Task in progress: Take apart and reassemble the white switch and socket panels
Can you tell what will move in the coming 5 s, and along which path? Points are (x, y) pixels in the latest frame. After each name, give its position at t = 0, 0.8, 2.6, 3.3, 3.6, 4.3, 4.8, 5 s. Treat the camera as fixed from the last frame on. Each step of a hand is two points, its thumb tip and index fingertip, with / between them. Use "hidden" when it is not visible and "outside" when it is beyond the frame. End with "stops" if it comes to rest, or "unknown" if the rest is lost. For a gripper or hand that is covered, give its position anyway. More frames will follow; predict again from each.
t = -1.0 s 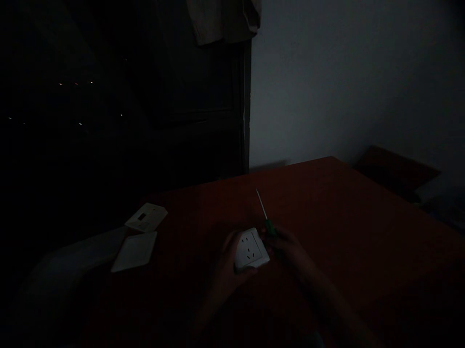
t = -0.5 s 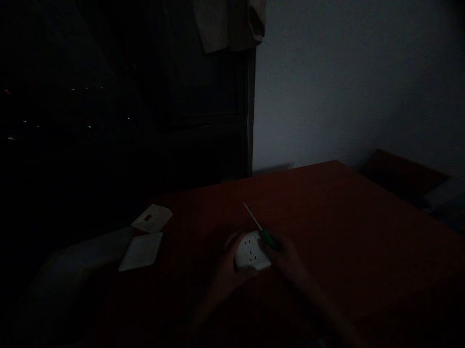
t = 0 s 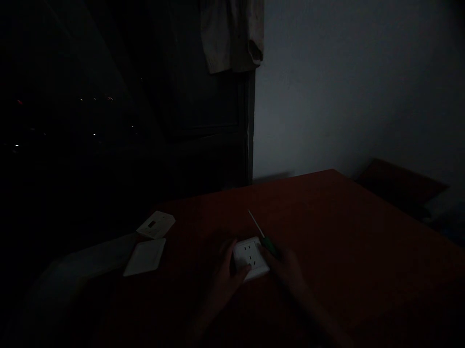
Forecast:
green-handled screwdriver: (264, 239) (307, 210) (263, 233) (266, 232) (266, 234) (267, 233) (272, 231) (272, 231)
white socket panel with box: (251, 259) (289, 219) (298, 214) stops
white square mounting box: (156, 225) (156, 225) hidden (251, 250) (250, 251) (251, 251) (255, 244) (255, 244)
left hand: (245, 266)/(237, 241) (291, 233)/(277, 210) unknown
right hand: (263, 248)/(262, 249) (301, 217)/(301, 224) (262, 243)/(260, 244) (264, 243)/(261, 239) (265, 246)/(263, 239) (266, 245)/(263, 238) (271, 242)/(269, 235) (271, 241)/(269, 235)

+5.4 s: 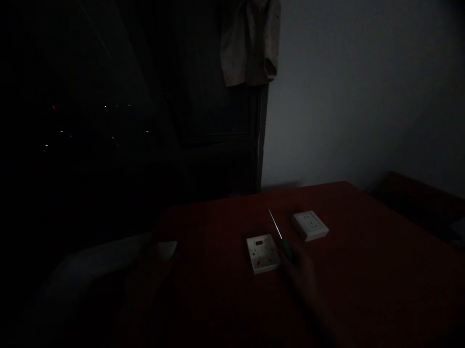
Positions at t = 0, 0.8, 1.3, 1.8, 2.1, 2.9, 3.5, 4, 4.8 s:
green-handled screwdriver: (283, 240) (282, 240) (283, 291) (285, 313) (284, 313) (282, 305) (278, 309) (288, 300) (287, 295)
switch panel with dark base: (164, 252) (239, 270) (239, 268) (239, 269) (238, 269) (238, 270) (239, 278) stops
white square switch frame: hidden hidden hidden hidden hidden hidden (242, 273) (233, 233) (233, 231)
left hand: (186, 256)/(174, 244) (237, 287)/(236, 250) (239, 286)/(236, 251) (238, 285)/(236, 251) (238, 284)/(235, 251) (238, 284)/(234, 251) (238, 289)/(236, 253) (229, 244)/(237, 221) (241, 293)/(236, 256)
right hand: (282, 251)/(280, 244) (283, 251)/(279, 244) (291, 305)/(282, 286) (295, 328)/(284, 302) (293, 328)/(282, 299) (287, 320)/(277, 295) (284, 309)/(274, 302) (292, 312)/(284, 295) (294, 307)/(288, 288)

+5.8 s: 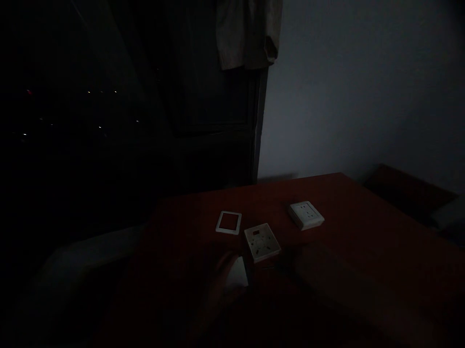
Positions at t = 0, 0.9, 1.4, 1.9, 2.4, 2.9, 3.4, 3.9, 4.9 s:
green-handled screwdriver: (283, 281) (280, 278) (283, 270) (283, 270) (277, 280) (270, 283) (269, 289) (271, 302) (289, 241)
white switch rocker: hidden (242, 272) (228, 232) (236, 224) stops
white switch rocker: hidden (229, 276) (228, 277) (228, 277) (228, 277) (229, 278) (229, 277) (224, 264) (226, 221)
left hand: (238, 288)/(238, 255) (239, 287)/(239, 256) (231, 240)/(228, 224) (240, 226)/(235, 216) (227, 287)/(230, 256) (229, 292)/(232, 259) (229, 292)/(232, 260) (224, 272)/(226, 247) (234, 300)/(234, 254)

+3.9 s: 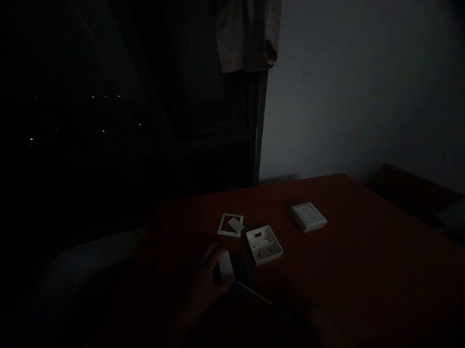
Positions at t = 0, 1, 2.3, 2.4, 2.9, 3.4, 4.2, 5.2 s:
green-handled screwdriver: (274, 305) (291, 243) (275, 247) (274, 248) (271, 250) (270, 250) (275, 248) (275, 248)
white square mounting box: (264, 245) (264, 245) (264, 245) (264, 245) (263, 273) (264, 274) (258, 281) (256, 283)
switch panel with dark base: (238, 276) (236, 280) (254, 264) stops
white switch rocker: (226, 267) (227, 224) stops
left hand: (226, 275)/(228, 249) (237, 303)/(236, 256) (253, 280)/(251, 245) (252, 280)/(251, 245) (252, 279)/(252, 247) (254, 279)/(254, 248) (247, 266)/(246, 240) (230, 234)/(234, 217)
right hand: (281, 313)/(272, 298) (293, 252)/(289, 249) (277, 258)/(271, 254) (276, 258)/(271, 254) (273, 263)/(267, 254) (274, 266)/(267, 254) (276, 261)/(271, 253) (277, 261)/(272, 254)

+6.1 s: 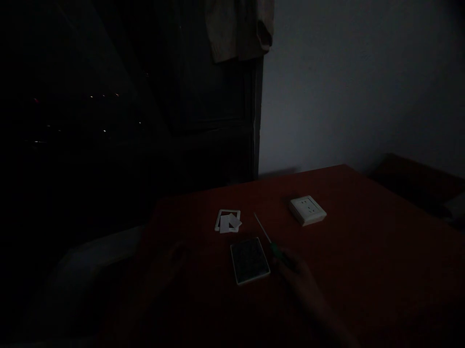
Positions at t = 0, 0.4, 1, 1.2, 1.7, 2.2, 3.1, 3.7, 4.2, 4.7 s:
green-handled screwdriver: (272, 245) (272, 244) (271, 244) (272, 245) (272, 244) (272, 244) (271, 244) (272, 242) (292, 224) (289, 238)
left hand: (184, 252)/(187, 244) (194, 259)/(202, 256) (196, 261)/(199, 255) (195, 262)/(200, 263) (221, 256)/(225, 256) (254, 249)/(260, 251) (259, 254)/(266, 256) (243, 270)/(245, 242) (247, 278)/(244, 243) (248, 278)/(245, 243)
right hand: (274, 257)/(270, 249) (274, 257)/(270, 250) (274, 257)/(270, 250) (273, 257)/(270, 250) (274, 257)/(270, 250) (273, 258)/(269, 253) (273, 258)/(268, 250) (284, 261)/(277, 244) (312, 225)/(313, 210) (296, 230)/(298, 223)

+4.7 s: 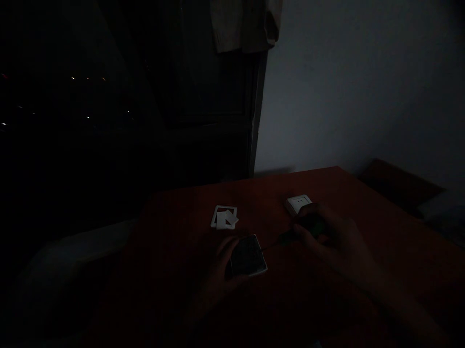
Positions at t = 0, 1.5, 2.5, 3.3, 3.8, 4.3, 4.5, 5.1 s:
green-handled screwdriver: (289, 235) (285, 235) (282, 231) (270, 222) (269, 222) (267, 225) (270, 221) (265, 220)
right hand: (297, 227)/(299, 221) (291, 226)/(293, 219) (283, 228)/(284, 222) (266, 227)/(262, 216) (264, 224)/(260, 207) (271, 229)/(254, 204) (266, 223)/(261, 203) (267, 226)/(256, 200)

